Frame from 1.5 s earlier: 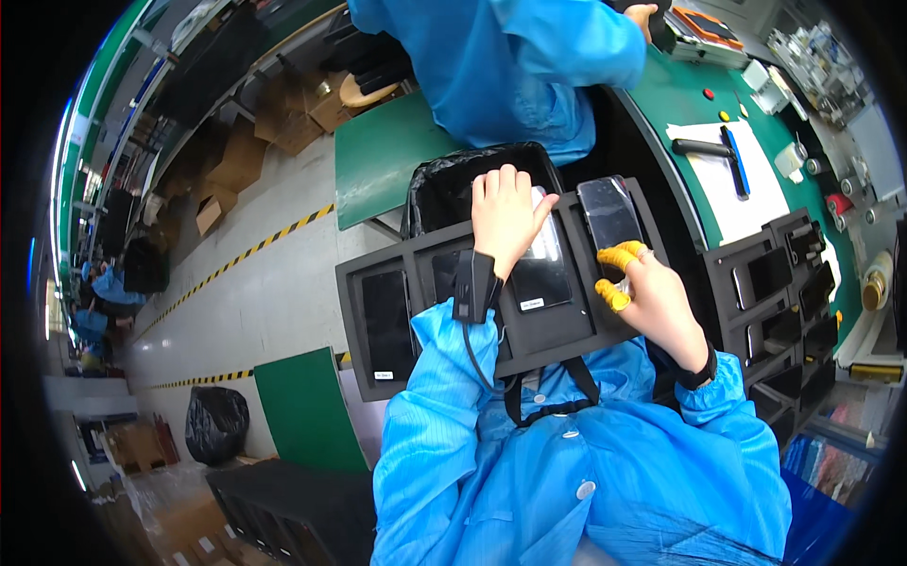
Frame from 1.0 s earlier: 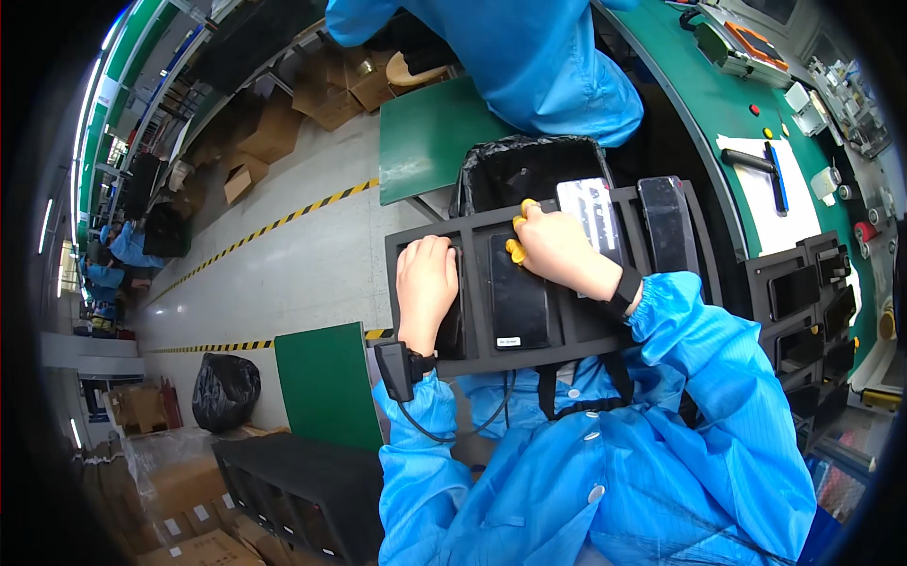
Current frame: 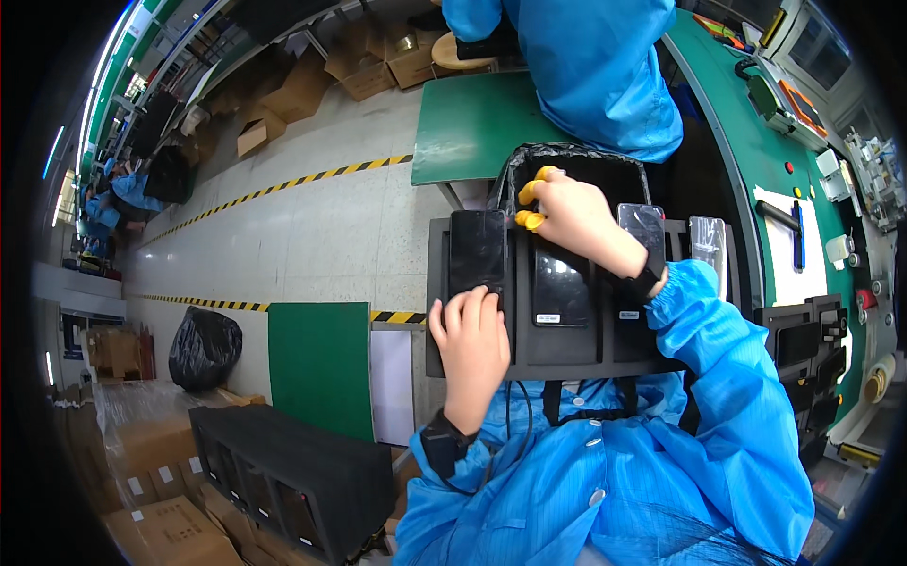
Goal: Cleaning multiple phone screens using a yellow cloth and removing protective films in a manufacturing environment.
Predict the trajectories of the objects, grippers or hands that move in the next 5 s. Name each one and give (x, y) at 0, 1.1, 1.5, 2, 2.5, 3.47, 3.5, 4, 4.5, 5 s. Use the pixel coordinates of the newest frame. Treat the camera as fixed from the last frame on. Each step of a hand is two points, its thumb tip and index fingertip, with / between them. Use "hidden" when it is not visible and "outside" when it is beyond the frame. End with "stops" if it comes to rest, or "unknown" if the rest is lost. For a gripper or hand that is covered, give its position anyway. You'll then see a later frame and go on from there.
clear protective films: hidden (580, 278) (560, 260) (589, 359) (624, 266) (696, 270) (696, 272) (688, 273) (683, 294) (643, 168)
left hand: (495, 319)/(490, 300) (580, 362)/(583, 346) (580, 332)/(575, 303) (623, 402)/(630, 390) (644, 335)/(639, 295) (708, 351)/(719, 319) (707, 350)/(716, 315) (699, 346)/(705, 307) (699, 334)/(695, 307) (639, 178)/(645, 174)
right hand: (521, 221)/(529, 202) (585, 230)/(584, 221) (586, 215)/(591, 206) (654, 329)/(656, 314) (651, 224)/(656, 215) (730, 263)/(733, 252) (727, 255)/(731, 244) (711, 232)/(716, 221) (715, 304)/(721, 285) (781, 318)/(757, 296)

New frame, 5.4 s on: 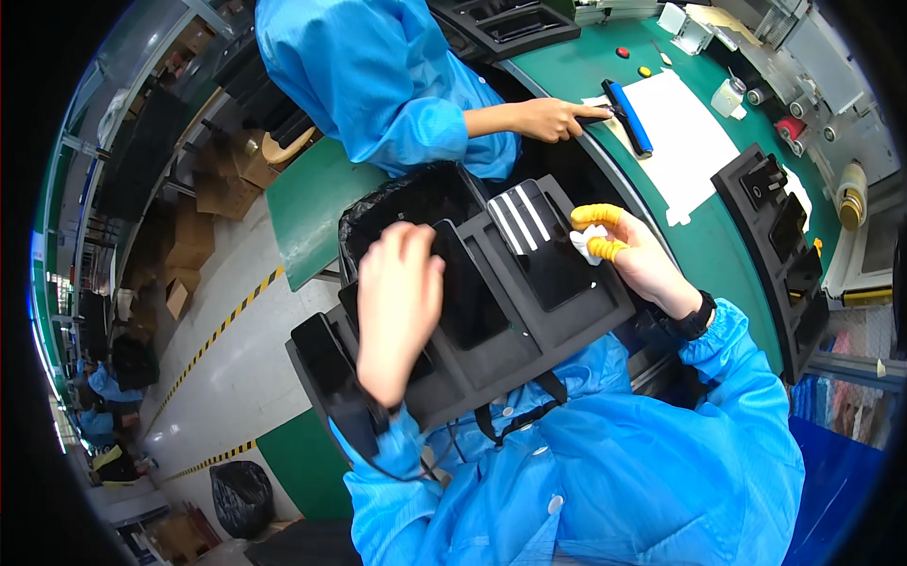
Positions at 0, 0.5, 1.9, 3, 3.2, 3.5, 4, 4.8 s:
small white wiping cloth: (585, 243) (542, 261) (539, 257) (537, 233) (549, 296) (493, 201) (433, 188) (405, 217)
left hand: (438, 264)/(432, 234) (568, 366)/(574, 336) (567, 368)/(571, 341) (569, 361)/(570, 338) (570, 359)/(571, 336) (565, 364)/(566, 339) (535, 384)/(543, 367) (538, 389)/(545, 368)
right hand: (591, 239)/(577, 213) (571, 265)/(549, 257) (557, 266)/(539, 256) (557, 247)/(537, 237) (566, 295)/(546, 284) (515, 211)/(496, 201) (458, 208)/(438, 199) (426, 229)/(408, 223)

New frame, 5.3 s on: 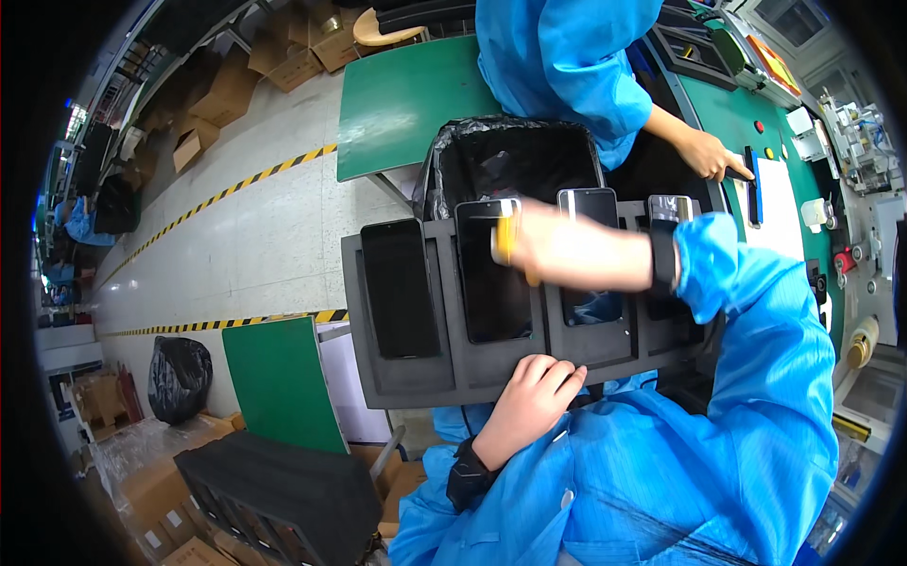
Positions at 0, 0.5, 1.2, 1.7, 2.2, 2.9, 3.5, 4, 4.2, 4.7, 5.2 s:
small white wiping cloth: (499, 243) (509, 169) (485, 195) (468, 214) (389, 199) (398, 328) (430, 201) (433, 276) (432, 190) (529, 184) (626, 187)
left hand: (571, 390)/(584, 370) (573, 389)/(582, 373) (578, 387)/(584, 372) (565, 398)/(574, 376) (526, 394)/(527, 376) (527, 396)/(527, 378) (526, 398)/(526, 380) (526, 399)/(526, 381) (526, 400)/(526, 381) (525, 401)/(526, 381) (450, 390)/(438, 366)
right hand: (532, 261)/(521, 247) (528, 210)/(517, 195) (499, 325)/(498, 314) (496, 244)/(471, 231) (416, 234)/(399, 227) (430, 329)/(418, 320) (457, 222)/(427, 206) (460, 271)/(438, 262) (456, 210)/(431, 199) (402, 279)/(385, 270) (633, 193)/(622, 173)

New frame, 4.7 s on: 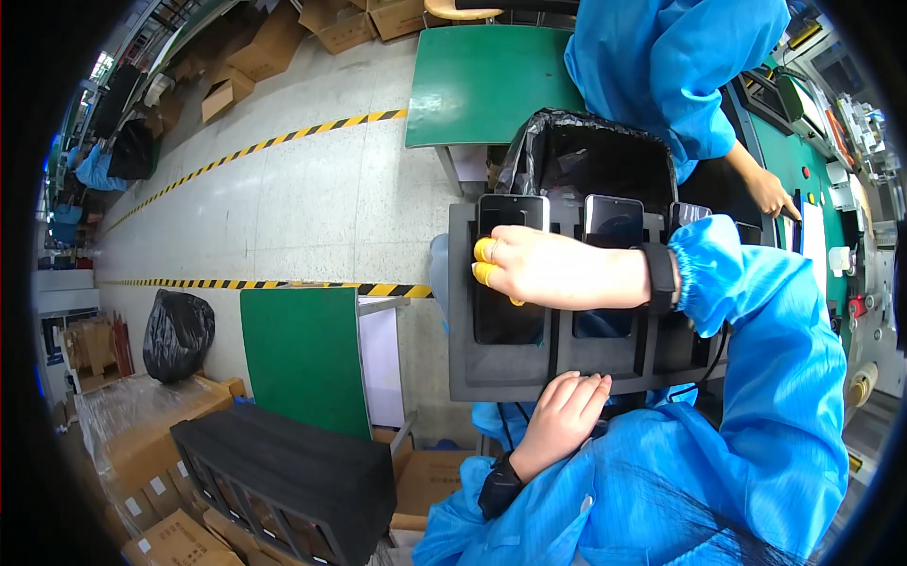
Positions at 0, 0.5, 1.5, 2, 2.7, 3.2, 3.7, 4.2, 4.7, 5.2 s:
small white wiping cloth: (648, 192) (722, 212) (775, 417) (729, 496) (754, 494) (755, 409) (732, 299) (686, 311) (620, 325) (618, 290)
black foam tray: (645, 310) (651, 301) (735, 347) (765, 417) (775, 393) stops
black phone screen: hidden hidden hidden hidden (536, 306) (536, 306) (536, 306) (536, 306) (515, 287) (519, 286)
black phone screen: hidden hidden hidden hidden hidden (614, 307) (614, 307) (614, 307) (608, 314) (593, 311)
black phone screen: hidden hidden hidden hidden (693, 347) (677, 306) (667, 302) (687, 283) stops
black phone screen: hidden hidden hidden (724, 339) (724, 339) (712, 301) (711, 302) (722, 285) (731, 279) (731, 279)
left hand: (603, 401)/(609, 381) (540, 386)/(537, 360) (540, 342)/(552, 261) (765, 311)/(787, 300) (748, 305)/(761, 288) (657, 288)/(652, 260) (656, 299)/(644, 269) (665, 298)/(669, 258) (516, 298)/(480, 271) (537, 294)/(480, 261)
right hand: (509, 263)/(493, 250) (727, 219)/(720, 199) (782, 413)/(784, 397) (735, 501)/(740, 494) (764, 489)/(766, 479) (719, 304)/(732, 289) (723, 295)/(724, 285) (723, 290)/(734, 269) (604, 326)/(620, 275) (600, 296)/(614, 269)

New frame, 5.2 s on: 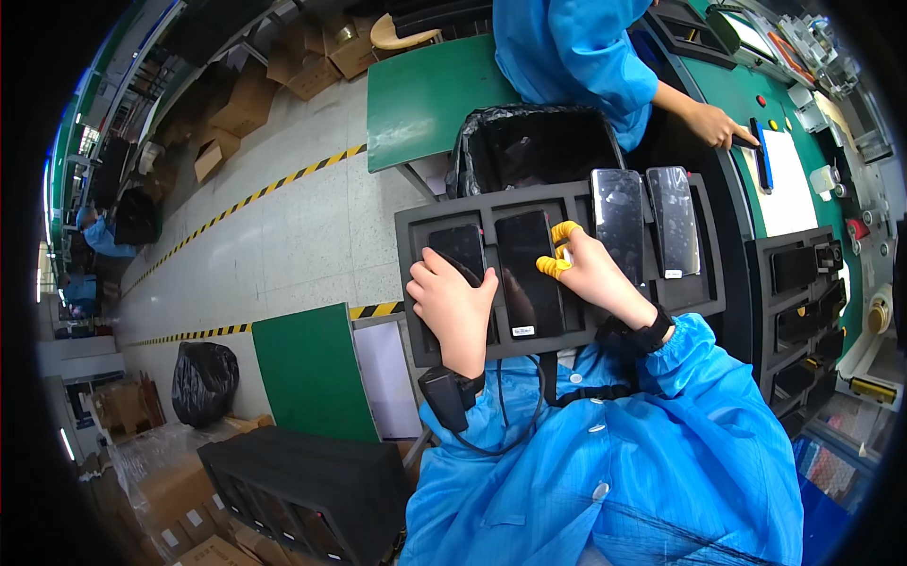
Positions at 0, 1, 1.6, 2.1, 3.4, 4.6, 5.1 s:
small white wiping cloth: (563, 253) hidden hidden hidden hidden hidden (738, 268)
black phone screen: (458, 265) (443, 249) (458, 241) stops
black phone screen: (530, 275) (527, 239) stops
clear protective films: hidden (449, 252) (521, 223) (528, 300) (653, 325) (680, 274) (623, 129)
left hand: (486, 272)/(427, 252) (479, 318)/(467, 294) (565, 293)/(559, 269) (571, 335)/(565, 319) (657, 342)/(668, 336) (677, 303)/(675, 267) (582, 112)/(586, 105)
right hand: (544, 262)/(556, 235) (473, 239)/(467, 226) (549, 185)/(551, 175) (580, 329)/(574, 312) (705, 305)/(705, 283) (712, 263)/(716, 252) (755, 253)/(724, 241)

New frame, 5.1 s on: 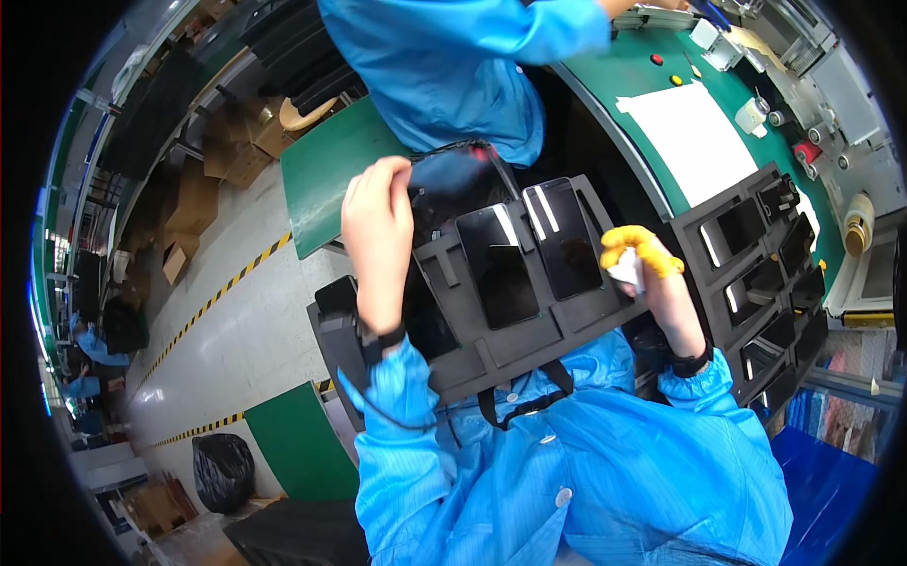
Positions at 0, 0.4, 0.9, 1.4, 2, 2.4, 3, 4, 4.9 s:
small white wiping cloth: (626, 269) (552, 282) (526, 337) (490, 265) (486, 312) (506, 272) (502, 270) (553, 290) (544, 185)
left hand: (397, 184)/(399, 174) (507, 270)/(501, 248) (520, 340)/(509, 335) (501, 361)/(496, 352) (508, 366)/(507, 354) (506, 366)/(507, 355) (506, 366)/(506, 356) (549, 370)/(549, 357) (551, 370)/(551, 358)
right hand: (641, 245)/(605, 243) (558, 279)/(540, 257) (531, 336)/(526, 320) (511, 288)/(498, 273) (507, 317)/(492, 310) (524, 275)/(514, 263) (523, 277)/(510, 267) (573, 291)/(563, 280) (562, 197)/(549, 185)

